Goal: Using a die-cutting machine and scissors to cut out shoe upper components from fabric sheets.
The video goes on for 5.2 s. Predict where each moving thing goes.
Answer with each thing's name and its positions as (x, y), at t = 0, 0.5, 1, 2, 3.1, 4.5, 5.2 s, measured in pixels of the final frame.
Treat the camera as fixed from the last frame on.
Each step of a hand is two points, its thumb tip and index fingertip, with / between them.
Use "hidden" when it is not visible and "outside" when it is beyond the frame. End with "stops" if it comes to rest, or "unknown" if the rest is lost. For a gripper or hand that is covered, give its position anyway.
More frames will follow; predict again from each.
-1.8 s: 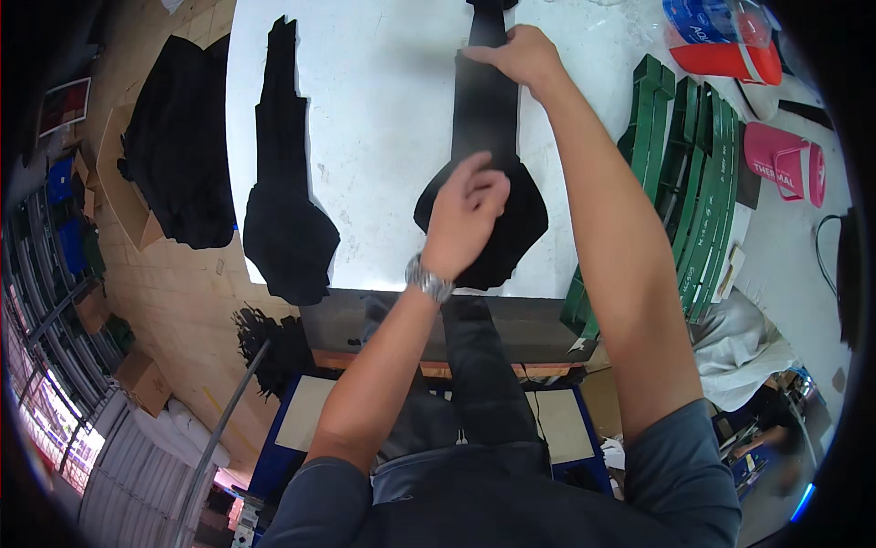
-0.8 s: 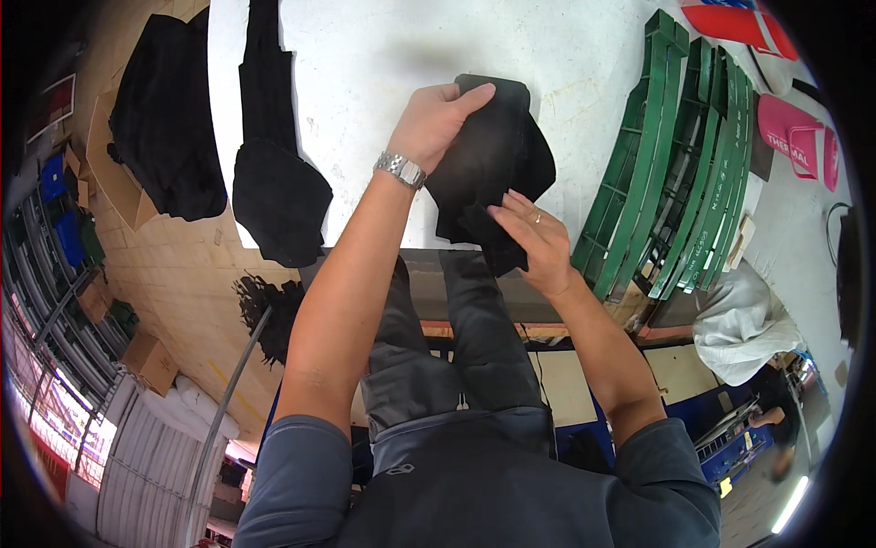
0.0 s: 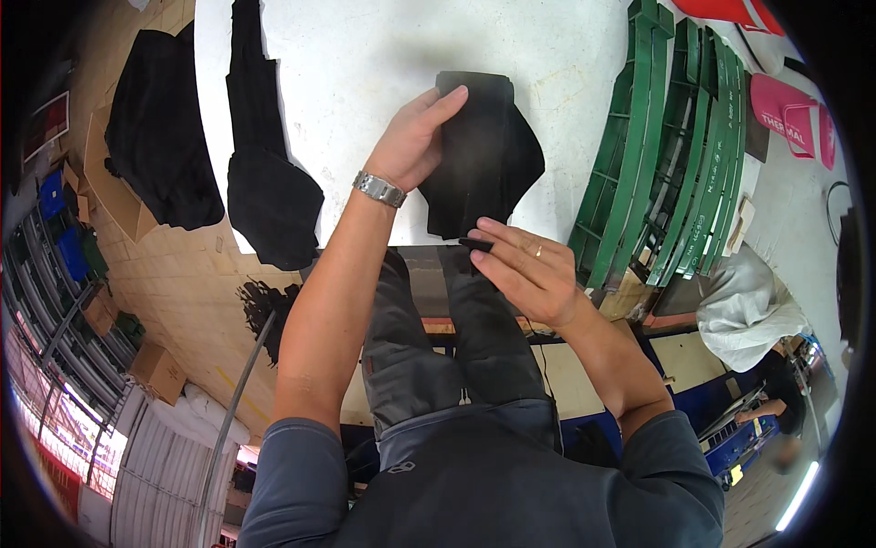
stack of long black fabric strips: (476, 151) (490, 86) (447, 148) (473, 161) (472, 160) (493, 163) (511, 159)
stack of rounded black fabric pieces: (517, 162) (517, 162) (517, 162) (480, 166) (473, 182) (498, 189) (552, 170)
left hand: (462, 89)/(477, 94) (409, 58)/(473, 87) (374, 54)/(456, 79) (444, 167)/(405, 141) (465, 156)/(441, 166) (487, 178)/(479, 152) (516, 170)/(501, 137)
right hand: (484, 265)/(478, 253) (542, 71)/(549, 27) (481, 175)/(450, 123) (524, 166)/(547, 150) (488, 168)/(496, 153) (499, 173)/(518, 156) (520, 191)/(538, 147)

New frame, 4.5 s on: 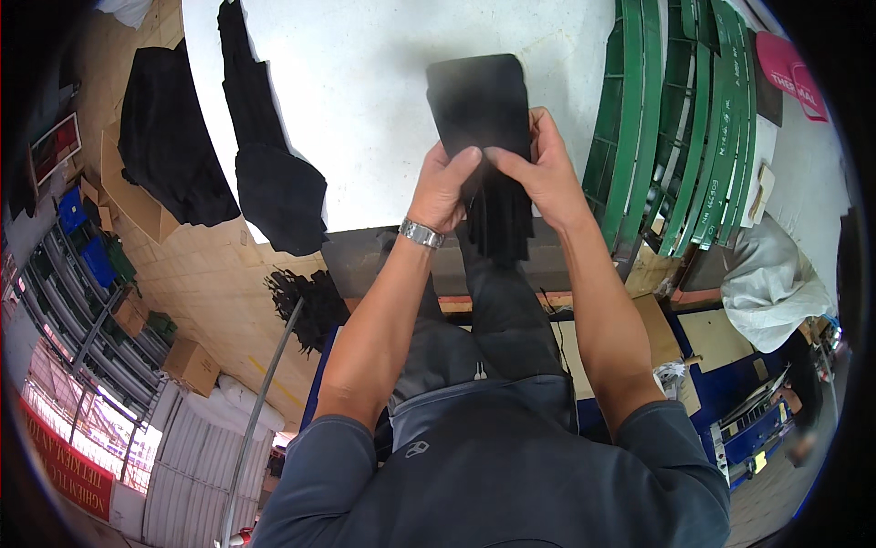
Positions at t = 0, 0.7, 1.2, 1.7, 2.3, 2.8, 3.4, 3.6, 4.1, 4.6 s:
stack of long black fabric strips: (486, 137) (500, 131) (499, 119) (481, 124) (451, 136) (449, 113) (456, 135) stops
stack of rounded black fabric pieces: (490, 162) (541, 137) (514, 145) (522, 138) (487, 139) (462, 138) (493, 132) stops
left hand: (480, 152)/(474, 127) (507, 142)/(492, 110) (514, 137)/(471, 105) (483, 136)/(476, 116) (438, 131)/(443, 116) (465, 115)/(443, 104) (443, 124)/(444, 108) (440, 121)/(436, 110) (433, 113)/(403, 97) (451, 121)/(407, 88)
right hand: (491, 146)/(511, 127) (508, 161)/(528, 117) (532, 144)/(535, 135) (512, 174)/(510, 152) (500, 134)/(503, 132) (477, 143)/(482, 123) (525, 117)/(527, 107) (520, 115)/(524, 105) (475, 72)/(486, 37) (455, 78)/(443, 49)

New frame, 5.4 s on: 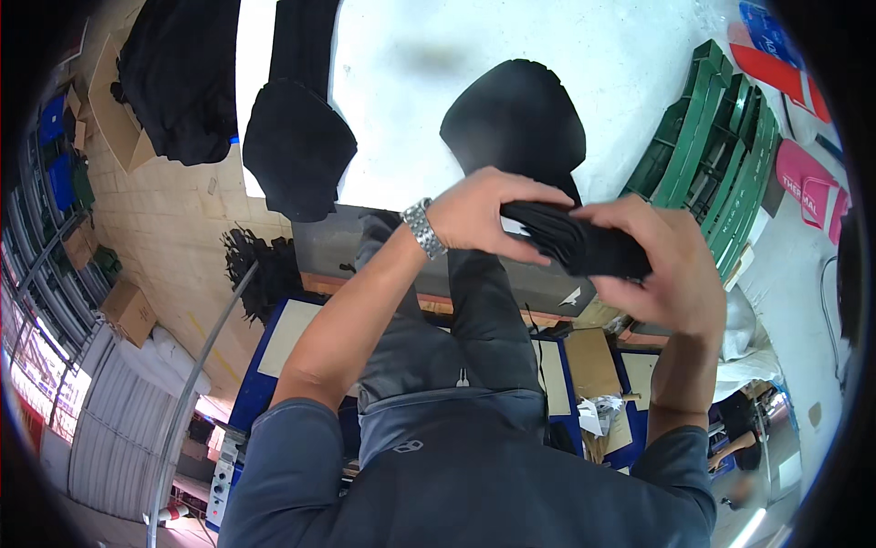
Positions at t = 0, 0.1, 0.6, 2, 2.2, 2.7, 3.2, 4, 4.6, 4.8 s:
stack of long black fabric strips: (582, 244) (595, 253) (550, 155) (531, 130) (547, 112) (539, 142) (544, 134) (567, 125) (522, 102) (472, 91)
stack of rounded black fabric pieces: (515, 126) (515, 126) (515, 126) (543, 147) (568, 148) (565, 153) (563, 157) (612, 173) (550, 110) (485, 92)
left hand: (542, 253)/(566, 196) (550, 274)/(568, 223) (547, 212)/(535, 189) (513, 139)/(493, 135) (546, 138)/(532, 133) (540, 134)/(509, 112) (560, 143)/(514, 116) (573, 148)/(561, 120) (557, 142)/(540, 107) (507, 124)/(500, 96)
right hand: (599, 271)/(600, 216) (617, 284)/(626, 228) (560, 104)/(556, 79) (526, 161)/(538, 124) (548, 158)/(565, 117) (596, 139)/(588, 117) (573, 148)/(579, 145) (590, 177)/(605, 159) (567, 172)/(534, 146) (566, 150)/(496, 136)

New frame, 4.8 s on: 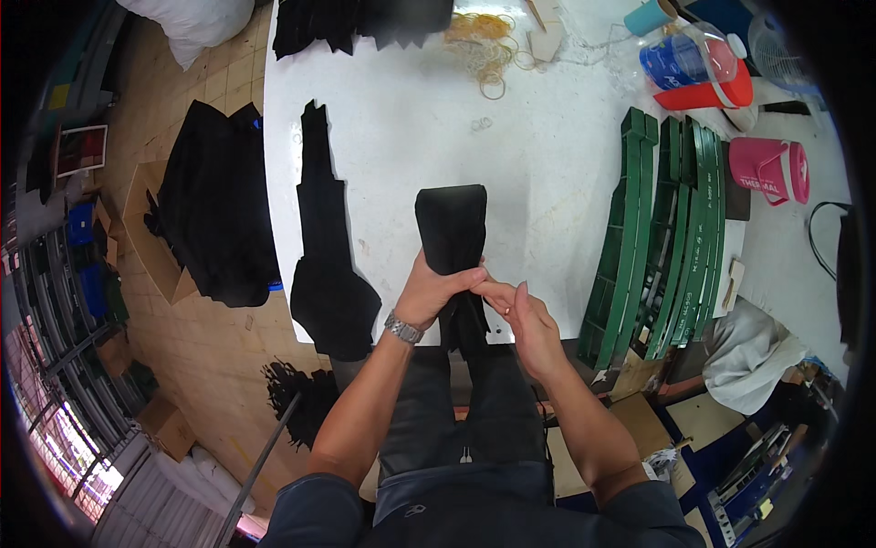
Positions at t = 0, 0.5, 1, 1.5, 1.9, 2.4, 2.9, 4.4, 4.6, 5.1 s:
stack of long black fabric strips: (454, 249) (411, 229) (397, 233) (386, 248) (367, 297) (428, 364) (585, 384) outside (591, 493) (428, 385)
stack of rounded black fabric pieces: (457, 263) (415, 246) (400, 247) (387, 257) (368, 306) (425, 373) (579, 393) outside (591, 493) (430, 401)
thin pale rubber band: (480, 125) (480, 125) (480, 125) (480, 125) (499, 184) (541, 397) (736, 446) outside hidden (425, 392)
left hand: (483, 270)/(476, 246) (426, 244)/(427, 231) (416, 246)/(423, 251) (391, 247)/(407, 240) (377, 322)/(395, 257) (447, 433)/(505, 316) (613, 441)/(629, 372) outside (527, 536)/(573, 503) (476, 436)/(462, 355)
right hand: (524, 281)/(477, 281) (400, 315)/(431, 247) (357, 334)/(388, 262) (485, 141)/(494, 126) (453, 245)/(452, 237) (543, 444)/(544, 399) (743, 468)/(770, 410) unknown

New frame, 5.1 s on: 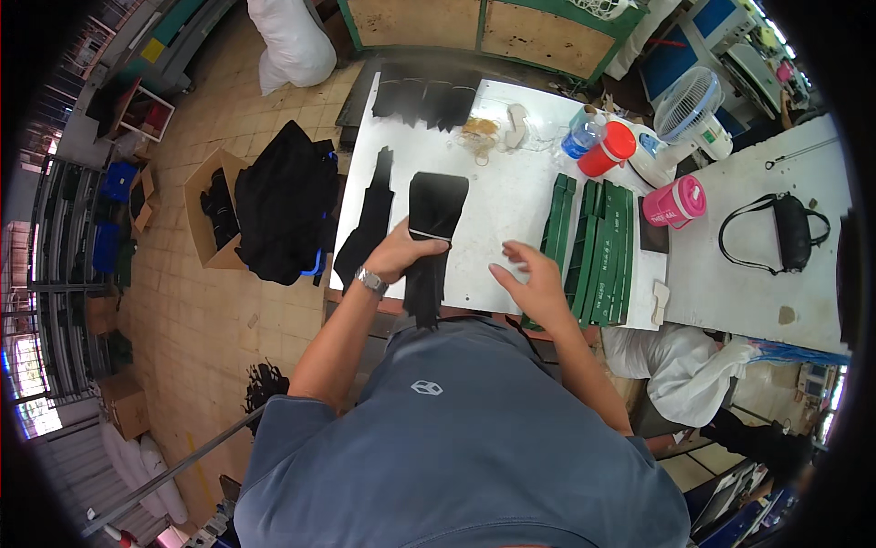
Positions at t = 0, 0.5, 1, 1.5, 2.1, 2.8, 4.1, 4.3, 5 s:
stack of long black fabric strips: (431, 236) (413, 201) (404, 100) (409, 106) hidden hidden hidden hidden hidden
stack of rounded black fabric pieces: (430, 247) (415, 209) (404, 102) (409, 106) hidden hidden hidden hidden hidden
stack of rounded black fabric pieces: (355, 258) (355, 258) (355, 258) (355, 258) (361, 259) (384, 263) (439, 260) stops
stack of long black fabric strips: (376, 205) (376, 205) (376, 205) (376, 205) (376, 205) (376, 205) (376, 205) (376, 205) (368, 241)
thin pale rubber band: (430, 236) (410, 193) (401, 80) hidden hidden hidden hidden hidden hidden
left hand: (449, 245)/(447, 223) (410, 197)/(411, 190) (327, 266)/(331, 262) (338, 275)/(336, 269) (350, 258)/(341, 243) (367, 282)/(371, 270) (398, 313)/(401, 323) (363, 313)/(366, 315) (367, 299)/(365, 300)
right hand: (487, 272)/(499, 243) (411, 236)/(421, 221) (394, 104)/(403, 104) (401, 139)/(412, 127) (374, 237)/(376, 226) (395, 260)/(392, 251) (411, 194)/(421, 189) (386, 183)/(401, 178) (374, 186)/(389, 174)

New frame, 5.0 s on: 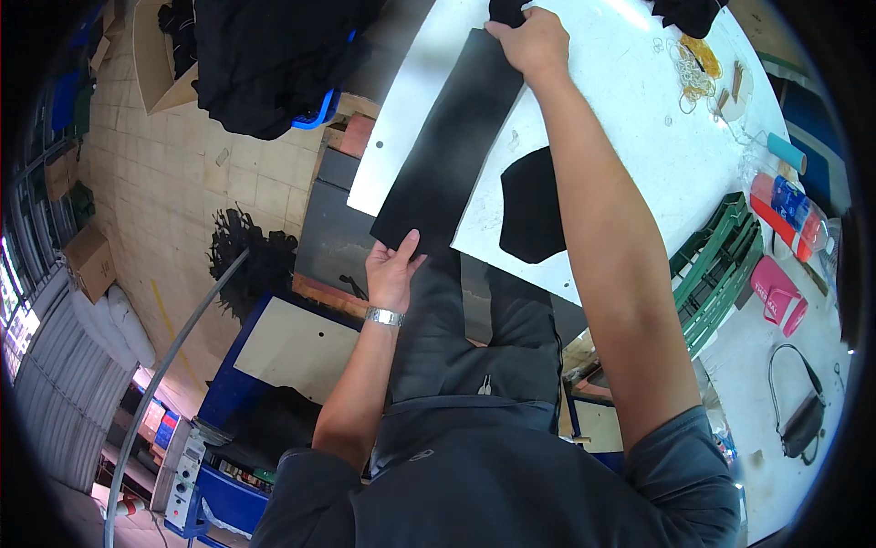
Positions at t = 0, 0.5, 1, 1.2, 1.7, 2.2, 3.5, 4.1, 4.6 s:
stack of long black fabric strips: (452, 137) (568, 161) (584, 165) (580, 157) (604, 141) (564, 211) (545, 200) (560, 203) (554, 201)
left hand: (413, 233)/(408, 228) (506, 252)/(501, 234) (530, 246)/(513, 249) (530, 242)/(509, 249) (611, 183)/(609, 177) (562, 160)/(565, 168) (521, 174)/(504, 158) (546, 192)/(539, 190) (537, 190)/(533, 182)
right hand: (494, 25)/(530, 16) (647, 47)/(656, 33) (661, 77)/(671, 71) (659, 62)/(677, 59) (701, 88)/(704, 68) (533, 279)/(563, 257) (581, 216)/(592, 217) (578, 218)/(591, 217) (581, 215)/(587, 208)

